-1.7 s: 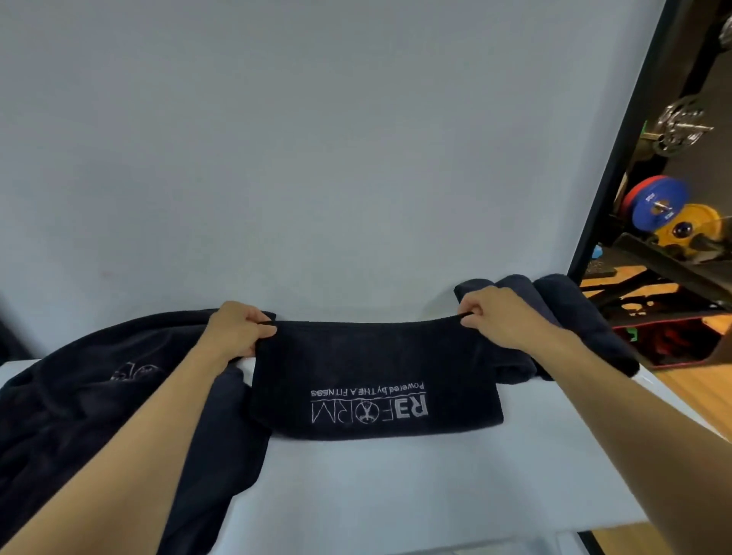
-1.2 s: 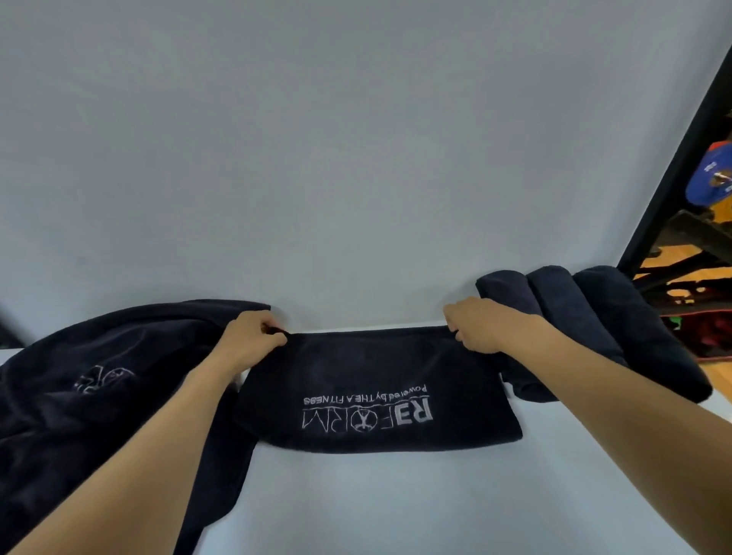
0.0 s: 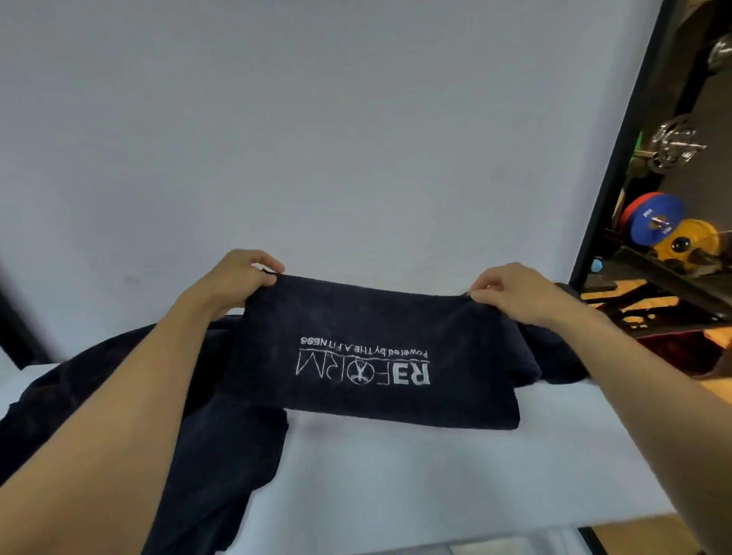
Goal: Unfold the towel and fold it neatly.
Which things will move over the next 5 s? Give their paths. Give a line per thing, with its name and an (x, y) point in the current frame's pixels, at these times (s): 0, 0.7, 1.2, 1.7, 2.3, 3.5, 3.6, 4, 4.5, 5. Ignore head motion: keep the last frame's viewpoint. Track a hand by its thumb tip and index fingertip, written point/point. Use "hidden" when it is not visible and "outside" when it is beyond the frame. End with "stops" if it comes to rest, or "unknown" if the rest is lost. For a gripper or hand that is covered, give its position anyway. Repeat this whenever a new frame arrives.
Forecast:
navy towel with white logo: (375, 352) (382, 401) (392, 435) (395, 452) (394, 457) (394, 440) (394, 438) (388, 429) (381, 419) (387, 400)
left hand: (269, 279)/(282, 275) (321, 337)/(316, 336) (415, 441)/(412, 413) outside/(356, 543) (346, 511)/(345, 514) (341, 472)/(345, 474) (342, 459)/(345, 459) (346, 486)/(337, 453) (334, 422)/(331, 423) (353, 415)/(349, 391)
right hand: (477, 294)/(470, 298) (437, 386)/(458, 384) (435, 457)/(477, 470) (454, 492)/(481, 485) (456, 517)/(440, 486) (453, 461)/(441, 452) (449, 450)/(438, 439) (432, 459)/(423, 436) (426, 408)/(420, 410) (411, 393)/(409, 388)

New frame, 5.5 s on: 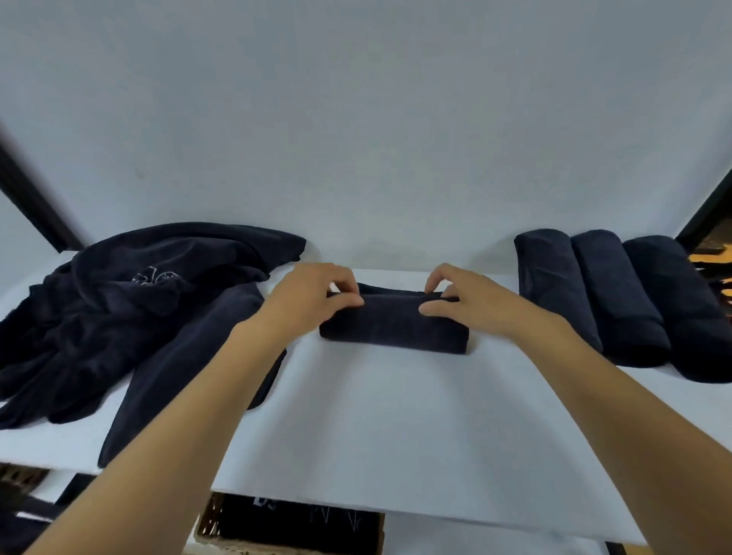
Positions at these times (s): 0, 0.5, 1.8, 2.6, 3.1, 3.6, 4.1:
navy towel with white logo: (395, 319) (385, 305) (494, 296) (510, 289) stops
navy towel with white logo: (183, 366) (183, 366) (183, 366) (183, 366) (201, 356) (159, 368) (275, 318)
left hand: (363, 302)/(357, 296) (372, 287)/(362, 297) (490, 273)/(498, 253) (325, 314)/(326, 325) (169, 411)/(167, 405) (103, 238)/(116, 238) outside
right hand: (418, 307)/(425, 299) (402, 314)/(411, 288) (508, 267)/(509, 258) (332, 284)/(317, 286) (187, 412)/(197, 399) (170, 195)/(167, 201) outside

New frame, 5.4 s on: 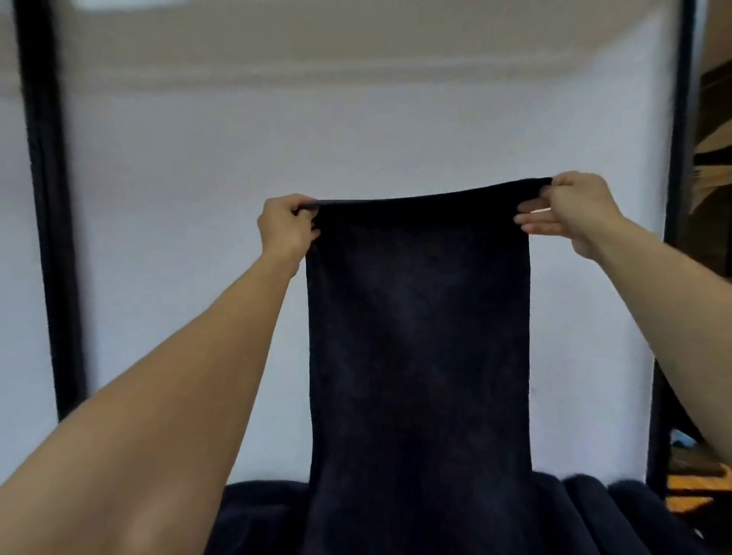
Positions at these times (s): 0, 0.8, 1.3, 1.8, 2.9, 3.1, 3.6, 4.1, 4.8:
navy towel with white logo: (420, 378) (404, 349) outside outside outside outside (400, 484) (397, 461) (393, 498)
left hand: (306, 219)/(322, 209) (118, 98)/(132, 96) outside (306, 497)/(303, 513) (329, 505)/(327, 518) (304, 447)/(296, 458) (281, 414)/(267, 413) (283, 367)/(279, 362) (272, 397)/(297, 398)
right hand: (544, 192)/(540, 189) (709, 59)/(729, 103) outside (500, 533)/(508, 554) (473, 528)/(479, 531) (478, 459)/(479, 457) (511, 362)/(505, 360) (513, 345)/(509, 343) (514, 378)/(483, 379)

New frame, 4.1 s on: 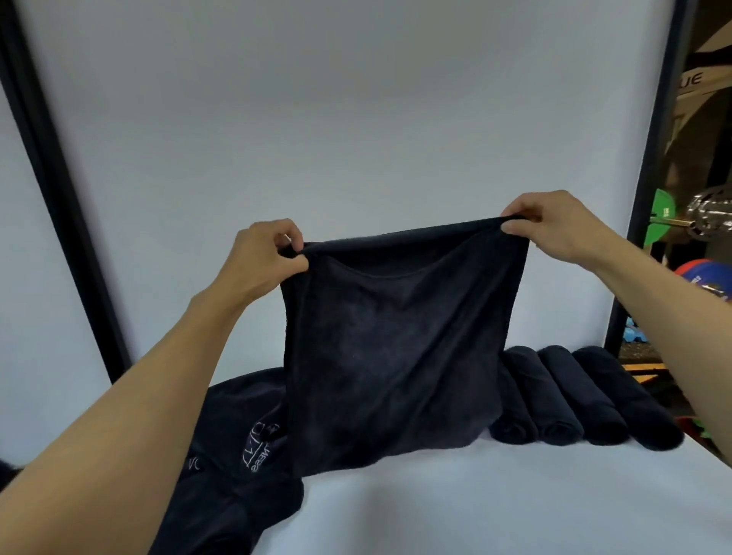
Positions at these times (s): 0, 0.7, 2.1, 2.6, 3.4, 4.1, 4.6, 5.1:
navy towel with white logo: (400, 343) (399, 367) (399, 356) (401, 362) (397, 480) (404, 482) (402, 482) (367, 357)
left hand: (302, 258)/(298, 253) (295, 282)/(318, 280) (279, 245)/(289, 252) (247, 322)/(258, 315) (299, 404)/(311, 400) (332, 430)/(331, 417) (317, 424)/(319, 409) (326, 275)/(326, 258)
right hand: (504, 229)/(500, 227) (503, 257)/(476, 259) (516, 248)/(505, 252) (564, 300)/(548, 294) (499, 415)/(490, 409) (359, 496)/(361, 487) (304, 541)/(302, 520) (409, 246)/(407, 253)

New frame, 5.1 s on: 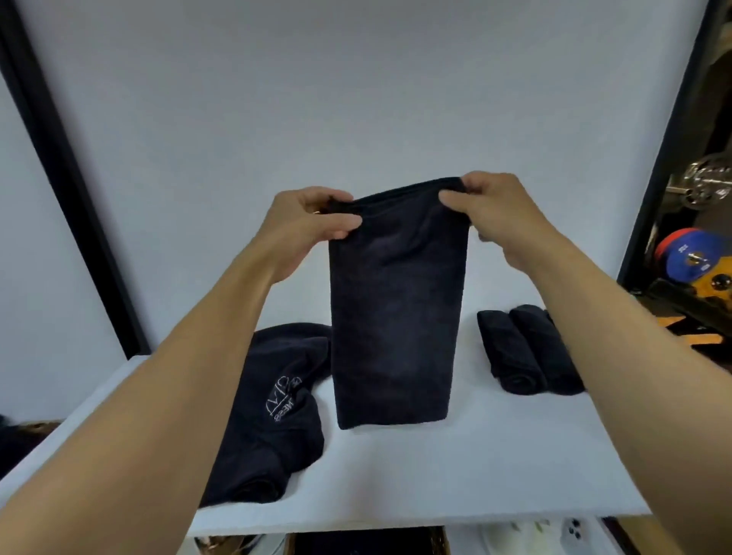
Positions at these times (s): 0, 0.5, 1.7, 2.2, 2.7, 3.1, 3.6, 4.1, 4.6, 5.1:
navy towel with white logo: (396, 307) (417, 248) (426, 432) (430, 429) (426, 418) (427, 415) (422, 408) (423, 402) (421, 390) (419, 383)
left hand: (354, 222)/(352, 206) (377, 156)/(374, 153) (377, 462)/(375, 461) (402, 506)/(389, 477) (392, 448)/(399, 453) (401, 431)/(390, 435) (399, 433)/(390, 429) (405, 425)/(398, 417) (411, 416)/(404, 385) (413, 398)/(402, 387)
right hand: (443, 192)/(440, 199) (471, 149)/(467, 148) (482, 494)/(472, 488) (467, 475)/(467, 475) (452, 485)/(443, 454) (452, 435)/(450, 434) (448, 447)/(441, 419) (446, 419)/(445, 410) (432, 395)/(432, 392) (434, 397)/(428, 377)

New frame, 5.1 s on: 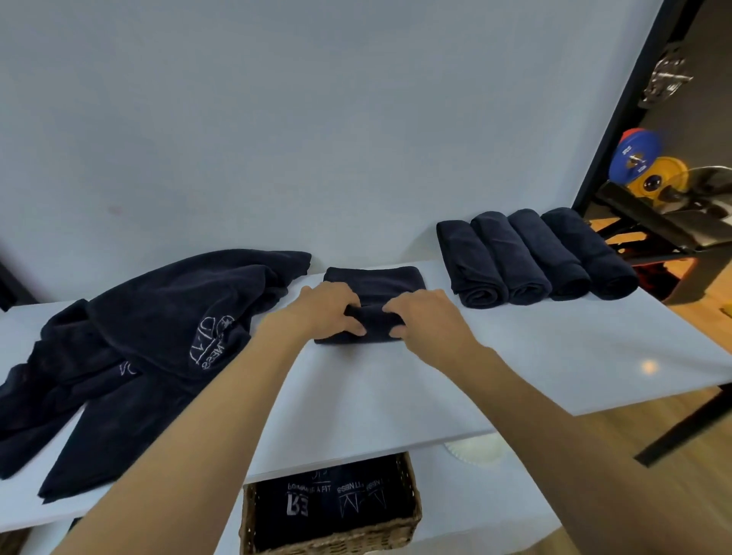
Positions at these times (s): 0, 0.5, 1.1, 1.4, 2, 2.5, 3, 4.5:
navy towel with white logo: (373, 309) (375, 293) (382, 264) (377, 257) (378, 237) (432, 256) (422, 252) (331, 280)
navy towel with white logo: (181, 324) (181, 324) (181, 324) (181, 324) (181, 324) (181, 324) (181, 324) (61, 316)
left hand: (367, 326)/(355, 314) (367, 319)/(362, 307) (369, 296)/(363, 284) (368, 283)/(366, 274) (366, 259)/(366, 241) (415, 250)/(427, 261) (380, 266)/(396, 268) outside
right hand: (390, 323)/(383, 302) (401, 322)/(394, 303) (390, 291)/(390, 276) (385, 280)/(381, 269) (383, 267)/(390, 253) (427, 247)/(430, 235) (391, 246)/(388, 237) outside

